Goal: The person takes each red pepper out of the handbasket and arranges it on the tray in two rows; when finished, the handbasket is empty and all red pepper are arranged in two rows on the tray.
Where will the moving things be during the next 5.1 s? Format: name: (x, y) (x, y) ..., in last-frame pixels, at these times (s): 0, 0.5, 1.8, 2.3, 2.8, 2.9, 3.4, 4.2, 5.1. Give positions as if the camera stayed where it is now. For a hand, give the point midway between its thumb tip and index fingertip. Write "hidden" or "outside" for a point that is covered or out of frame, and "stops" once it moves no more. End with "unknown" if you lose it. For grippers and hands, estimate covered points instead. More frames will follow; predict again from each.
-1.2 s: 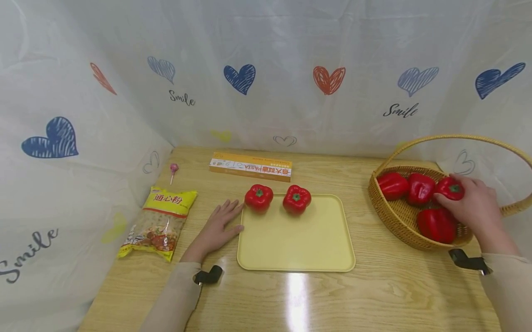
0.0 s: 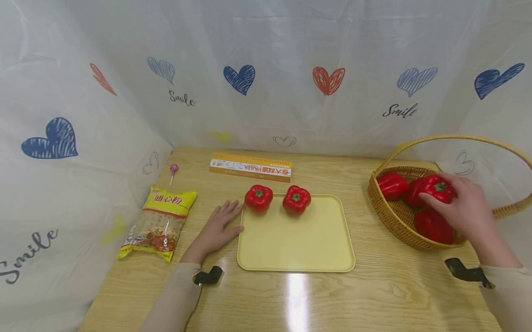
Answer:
red bell pepper: (436, 191) (431, 193) (414, 195) (404, 197) (389, 200) (386, 202) (371, 204) (352, 205) (336, 201)
right hand: (430, 184) (426, 186) (407, 189) (397, 193) (381, 199) (378, 201) (364, 204) (345, 203) (329, 198)

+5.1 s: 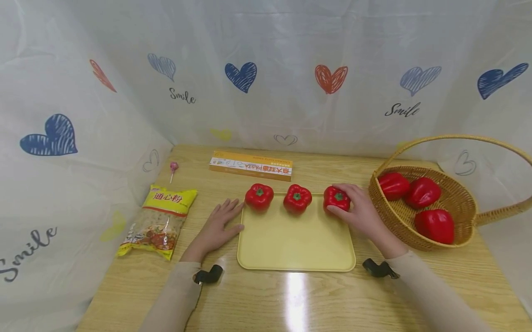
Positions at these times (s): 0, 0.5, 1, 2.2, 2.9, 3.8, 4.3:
right hand: (330, 198) (328, 196) (328, 197) (335, 196) (351, 199) (385, 201) (405, 202)

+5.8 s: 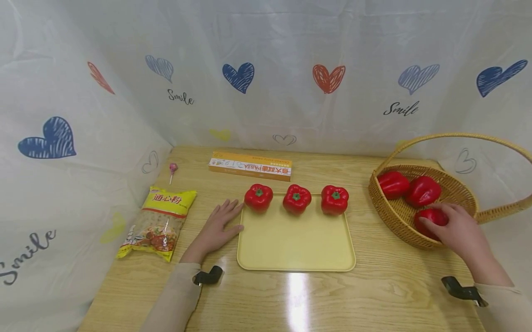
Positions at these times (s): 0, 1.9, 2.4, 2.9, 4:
red bell pepper: (433, 222) (418, 212) (418, 212) (419, 209) (409, 206)
right hand: (428, 216) (416, 207) (416, 207) (417, 203) (407, 200)

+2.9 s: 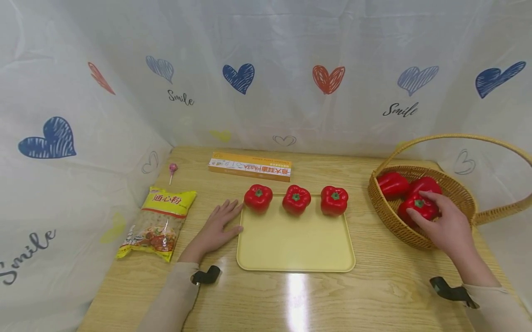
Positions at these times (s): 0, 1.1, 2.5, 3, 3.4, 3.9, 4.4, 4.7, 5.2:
red bell pepper: (418, 209) (409, 206) (353, 223) (334, 227) (318, 228) (298, 229) (281, 227) (273, 227) (261, 227)
right hand: (416, 204) (406, 201) (347, 223) (327, 228) (311, 230) (289, 231) (272, 229) (263, 228) (251, 229)

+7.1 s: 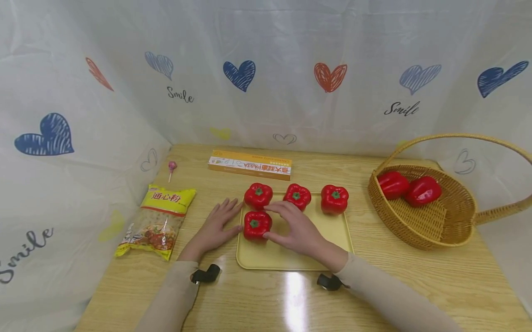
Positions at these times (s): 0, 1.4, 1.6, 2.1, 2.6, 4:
right hand: (262, 224) (300, 222) (306, 220) (331, 210) (356, 202) (410, 176)

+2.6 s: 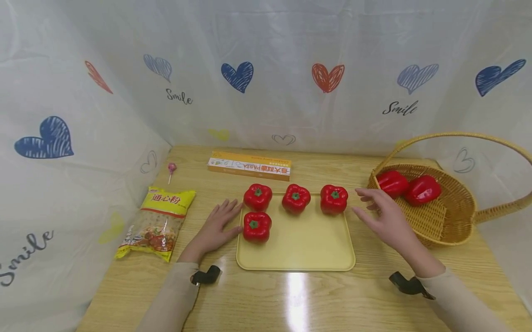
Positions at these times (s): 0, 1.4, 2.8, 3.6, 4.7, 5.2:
right hand: (355, 201) (409, 175) (428, 180) (422, 183) (428, 181) (425, 184)

